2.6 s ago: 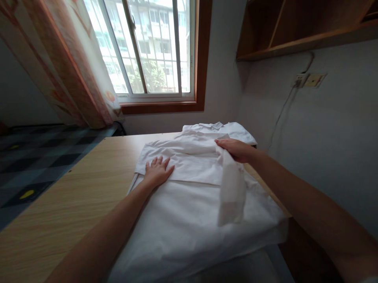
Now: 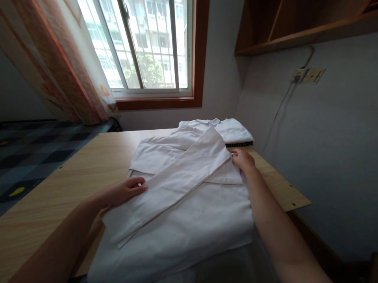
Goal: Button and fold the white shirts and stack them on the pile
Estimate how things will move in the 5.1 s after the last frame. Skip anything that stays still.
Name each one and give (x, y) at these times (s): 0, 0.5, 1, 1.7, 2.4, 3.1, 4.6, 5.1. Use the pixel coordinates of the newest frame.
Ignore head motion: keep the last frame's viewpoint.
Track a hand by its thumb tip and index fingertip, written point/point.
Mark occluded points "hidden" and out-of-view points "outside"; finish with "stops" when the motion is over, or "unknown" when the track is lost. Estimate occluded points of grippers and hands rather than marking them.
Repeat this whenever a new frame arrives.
white button-up shirt: (182, 195) (181, 194) (183, 193) (184, 194) (186, 192) stops
left hand: (149, 189)/(141, 193) (149, 190)/(139, 194) (154, 187)/(147, 192) (155, 187)/(148, 192) (154, 184)/(148, 189) (153, 183)/(148, 189) (149, 179)/(141, 187) (150, 182)/(143, 189)
right hand: (234, 155)/(231, 152) (229, 154)/(226, 150) (232, 151)/(229, 146) (234, 151)/(232, 150) (235, 151)/(234, 144) (221, 129)/(221, 132) (179, 165)/(177, 158) (186, 167)/(187, 159)

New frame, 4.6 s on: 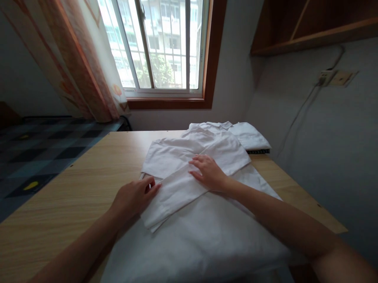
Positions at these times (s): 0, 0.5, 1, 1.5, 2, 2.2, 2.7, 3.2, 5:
white button-up shirt: (200, 200) (199, 201) (199, 200) (199, 199) (198, 198) (198, 199) (198, 198) (198, 198) (198, 179)
left hand: (160, 185)/(151, 193) (160, 188)/(152, 194) (160, 187)/(153, 194) (160, 188)/(152, 194) (160, 188)/(152, 196) (160, 188)/(151, 195) (156, 186)/(144, 195) (175, 203)/(184, 190) unknown
right hand: (191, 171)/(189, 163) (199, 174)/(198, 164) (221, 166)/(223, 157) (214, 157)/(216, 145) (224, 144)/(227, 138) (226, 144)/(227, 139) (227, 144)/(228, 139) (222, 146)/(222, 138) (237, 90)/(238, 94)

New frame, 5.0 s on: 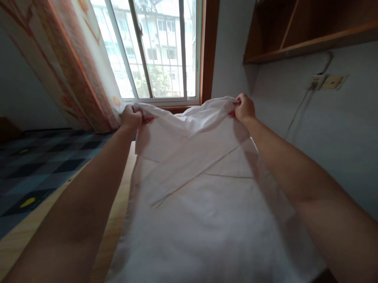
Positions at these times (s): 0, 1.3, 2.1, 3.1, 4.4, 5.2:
white button-up shirt: (198, 189) (200, 189) (205, 192) (206, 196) (207, 213) (206, 212)
right hand: (232, 99)/(233, 103) (248, 194)/(235, 190) (259, 192)/(248, 185) (277, 203)/(263, 197) (291, 226)/(283, 222) (201, 178)/(196, 168)

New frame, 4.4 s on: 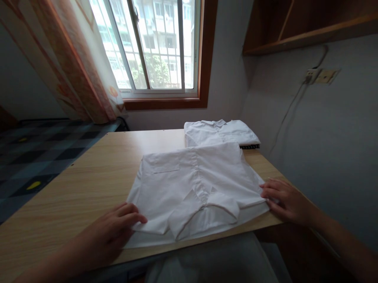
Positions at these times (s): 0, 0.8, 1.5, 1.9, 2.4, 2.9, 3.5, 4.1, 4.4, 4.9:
left hand: (130, 228)/(145, 227) (183, 169)/(184, 159) (178, 165)/(176, 157) (170, 161)/(168, 156) (165, 160)/(161, 156) (159, 159)/(152, 154) (159, 158)/(154, 149) (181, 168)/(178, 158) (190, 175)/(189, 161) (194, 182)/(191, 164)
right hand: (268, 201)/(263, 199) (194, 164)/(191, 155) (199, 160)/(199, 153) (208, 156)/(209, 151) (220, 151)/(222, 148) (223, 151)/(228, 149) (222, 150)/(224, 148) (194, 166)/(196, 155) stops

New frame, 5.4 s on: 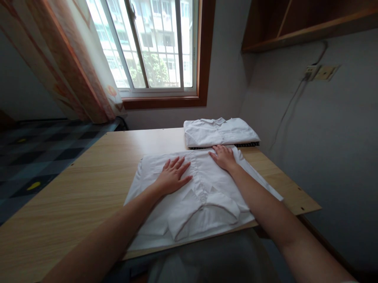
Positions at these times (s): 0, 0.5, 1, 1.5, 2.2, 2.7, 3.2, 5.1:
white button-up shirt: (199, 191) (191, 191) (191, 194) (187, 197) (175, 164) (174, 166) (174, 168) (173, 180)
left hand: (191, 177)/(190, 164) (184, 177)/(187, 164) (164, 149)/(167, 145) (159, 147)/(157, 147) (220, 133)/(229, 124) (163, 168)/(159, 172) (137, 182)/(127, 194) (118, 196)/(114, 185)
right hand: (210, 153)/(212, 147) (210, 156)/(215, 151) (212, 158)/(216, 157) (212, 157)/(217, 158) (190, 233)/(177, 223) (225, 142)/(225, 141) (220, 136)/(222, 141) (223, 130)/(221, 134)

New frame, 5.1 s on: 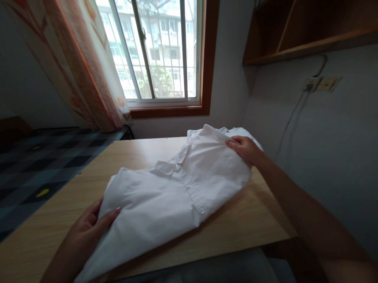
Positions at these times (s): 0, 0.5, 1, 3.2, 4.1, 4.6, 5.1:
white button-up shirt: (177, 193) (223, 149) (229, 135) (223, 141) stops
right hand: (226, 142)/(225, 146) (287, 105)/(284, 110) (268, 127)/(269, 128) unknown

